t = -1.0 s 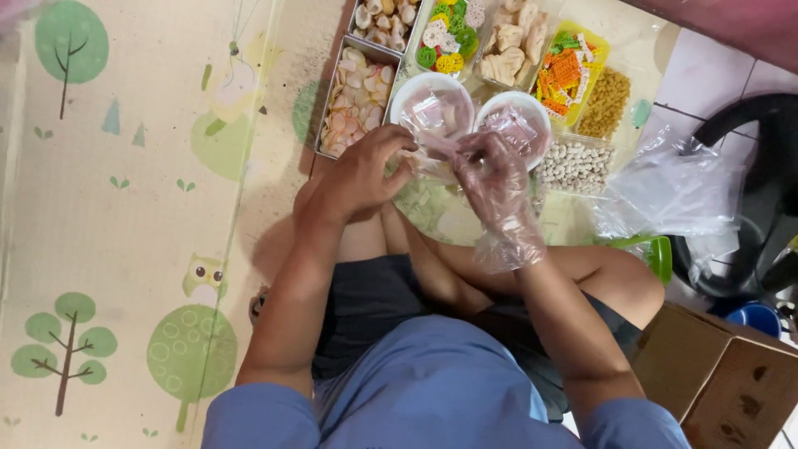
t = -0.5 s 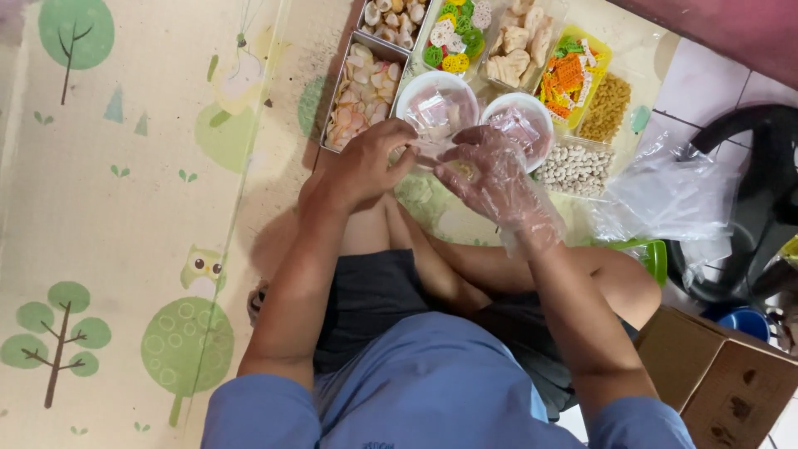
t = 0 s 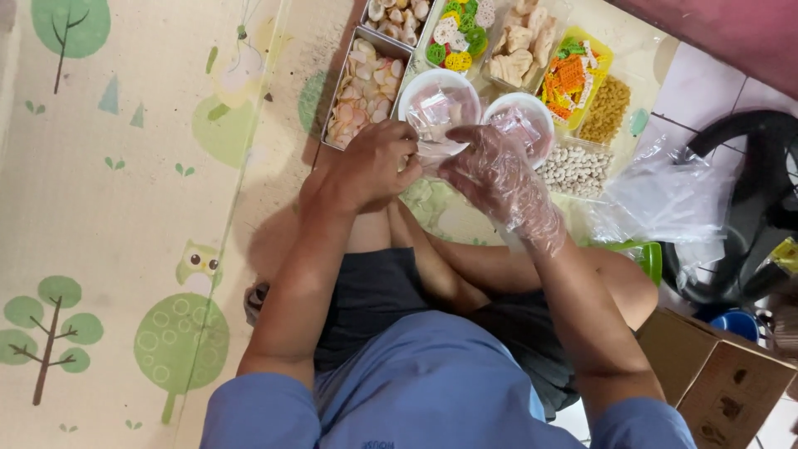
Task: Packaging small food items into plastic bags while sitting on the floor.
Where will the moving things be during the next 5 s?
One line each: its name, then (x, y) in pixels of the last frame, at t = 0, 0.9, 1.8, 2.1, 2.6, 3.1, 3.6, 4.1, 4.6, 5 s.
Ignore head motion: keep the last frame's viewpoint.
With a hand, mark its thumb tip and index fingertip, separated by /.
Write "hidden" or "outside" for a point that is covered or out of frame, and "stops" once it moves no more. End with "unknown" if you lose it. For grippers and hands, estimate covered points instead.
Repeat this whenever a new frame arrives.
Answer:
clear zip bag of snacks: (431, 162) (425, 161) (425, 174) (437, 174) (460, 180) (542, 214) (552, 217) (563, 225) (570, 228) (555, 234)
left hand: (416, 158)/(408, 160) (415, 164)/(423, 154) (424, 182)/(423, 164) (429, 173)/(422, 159) (442, 189)/(447, 169) (528, 206)/(527, 202) (554, 217)/(558, 214) (562, 222)/(567, 220) (569, 215)/(573, 216) (571, 218)/(577, 219)
right hand: (443, 162)/(454, 166) (429, 168)/(438, 168) (436, 166)/(446, 168) (439, 182)/(445, 171) (473, 195)/(466, 186) (588, 224)/(593, 207) (560, 224)/(568, 199) (558, 238)/(563, 210) (592, 242)/(583, 220) (577, 254)/(572, 249)

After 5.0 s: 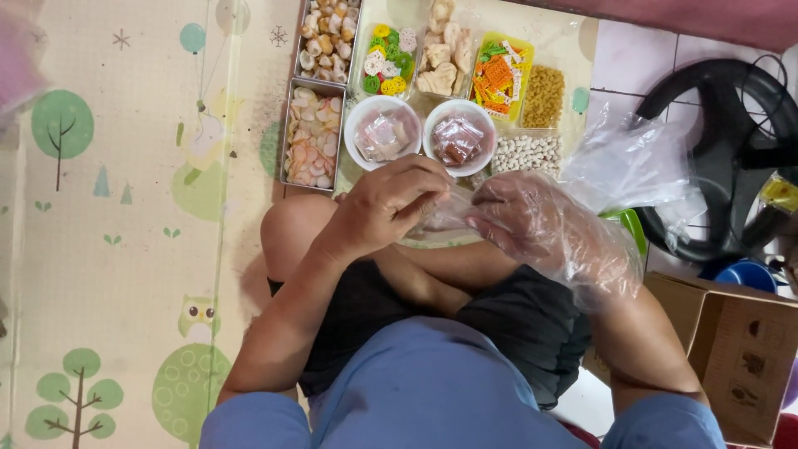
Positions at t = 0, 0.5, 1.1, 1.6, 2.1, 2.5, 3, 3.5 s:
clear zip bag of snacks: (445, 213) (447, 207) (454, 215) (457, 216) (462, 215) (471, 211) (478, 206) (488, 208)
left hand: (446, 196)/(451, 195) (428, 195)/(430, 177) (436, 188)/(436, 184) (450, 196)/(452, 186) (463, 198)/(464, 187) (463, 193)/(463, 185) (463, 192)/(465, 184) (475, 190)/(475, 182)
right hand: (473, 227)/(476, 224) (493, 210)/(495, 211) (501, 212)/(512, 219) (505, 212)/(514, 213) (507, 208)/(514, 210) (515, 207)/(521, 188) (526, 212)/(551, 165) (539, 203)/(550, 179)

